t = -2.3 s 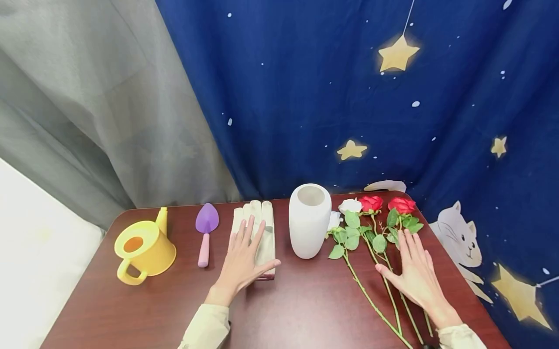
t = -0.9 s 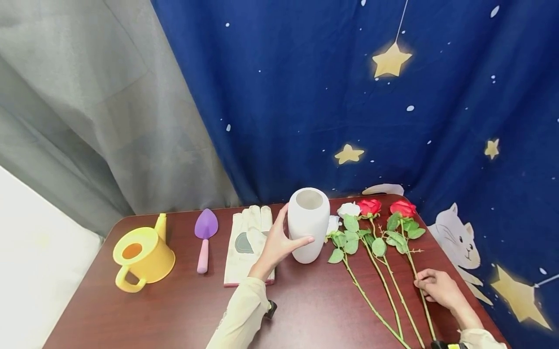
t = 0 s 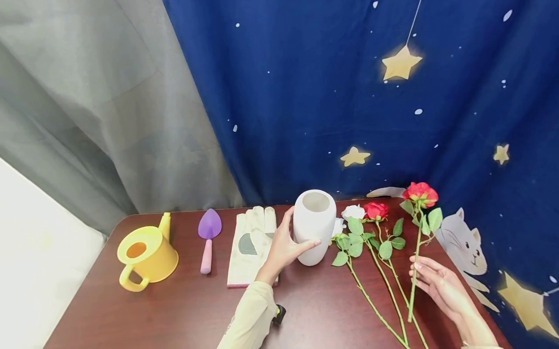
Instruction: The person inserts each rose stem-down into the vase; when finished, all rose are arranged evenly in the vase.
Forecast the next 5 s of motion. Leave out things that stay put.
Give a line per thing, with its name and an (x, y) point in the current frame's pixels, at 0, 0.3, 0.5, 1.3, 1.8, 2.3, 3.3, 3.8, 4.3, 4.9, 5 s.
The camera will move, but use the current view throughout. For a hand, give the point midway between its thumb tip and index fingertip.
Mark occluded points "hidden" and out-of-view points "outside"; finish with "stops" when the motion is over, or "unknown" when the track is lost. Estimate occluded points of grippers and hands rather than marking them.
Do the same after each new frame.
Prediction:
red rose: (420, 227) (418, 227) (416, 221) (438, 204) (444, 185) (425, 161) (364, 122) (285, 125) (266, 153) (296, 168) (296, 168)
right hand: (410, 264) (404, 257) (397, 249) (375, 202) (366, 192) (349, 186) (318, 182) (307, 183) (303, 197) (342, 201) (356, 207)

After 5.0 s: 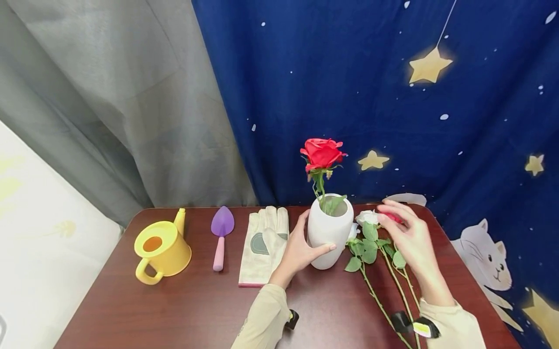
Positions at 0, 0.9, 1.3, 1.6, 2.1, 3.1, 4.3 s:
red rose: (393, 242) (393, 242) (393, 242) (410, 252) (417, 250) (457, 257) (455, 178)
right hand: (375, 213) (422, 297) (411, 294) (412, 292) (419, 291) (419, 274) (402, 184)

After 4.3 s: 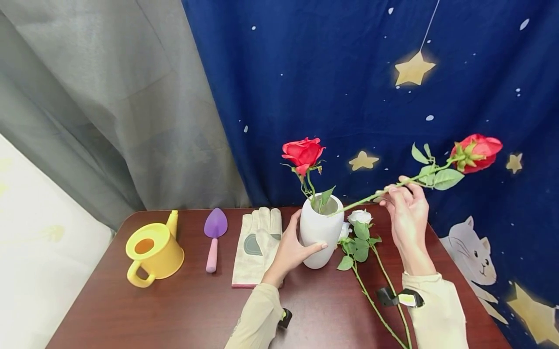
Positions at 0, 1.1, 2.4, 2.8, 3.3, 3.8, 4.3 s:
red rose: (432, 173) (429, 143) hidden (342, 157) stops
white rose: (369, 239) (369, 239) (369, 239) (369, 239) (369, 239) (370, 240) (386, 243)
right hand: (390, 183) (365, 173) unknown

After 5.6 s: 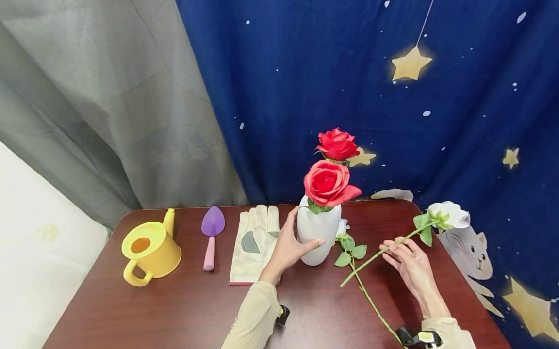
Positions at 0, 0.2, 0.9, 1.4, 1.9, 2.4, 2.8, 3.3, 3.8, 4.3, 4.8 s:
white rose: (418, 231) (416, 221) (441, 214) (452, 202) (444, 184) (415, 171) (421, 174) (425, 174) (447, 190) (447, 193) (429, 184)
right hand: (390, 245) (390, 236) (390, 206) (378, 195) (365, 190) (347, 190) (346, 195) (347, 193) (366, 189) (361, 195) (348, 196)

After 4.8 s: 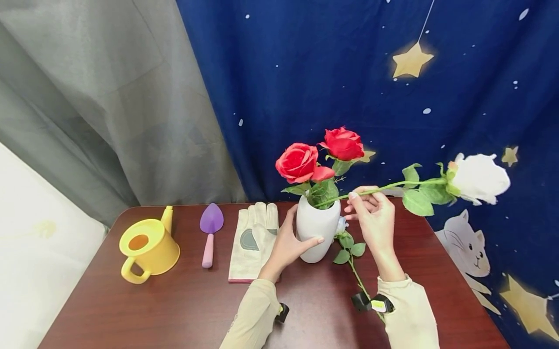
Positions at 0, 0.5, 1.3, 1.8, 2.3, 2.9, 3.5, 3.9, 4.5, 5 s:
white rose: (429, 182) (412, 173) (411, 184) (393, 178) (374, 179) (362, 166) (378, 169) stops
pale bluish-white rose: (348, 251) (348, 251) (348, 251) (348, 251) (348, 251) (348, 251) (348, 251) (350, 252) (364, 250) (393, 248)
right hand: (348, 195) (343, 198) (362, 193) (358, 190) (342, 195) (333, 189) (357, 235) (357, 274) (360, 271) (370, 262)

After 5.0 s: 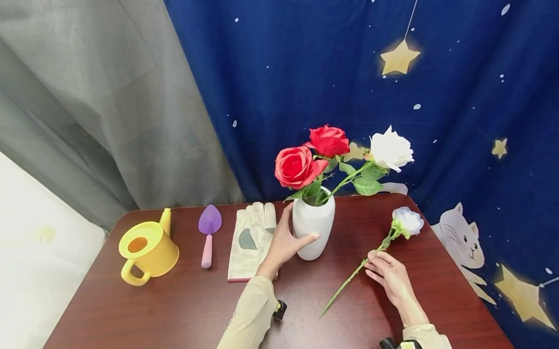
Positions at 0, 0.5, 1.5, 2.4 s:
pale bluish-white rose: (387, 242) (414, 235) (450, 200) (412, 192)
right hand: (366, 257) (386, 245) (407, 196) (355, 192)

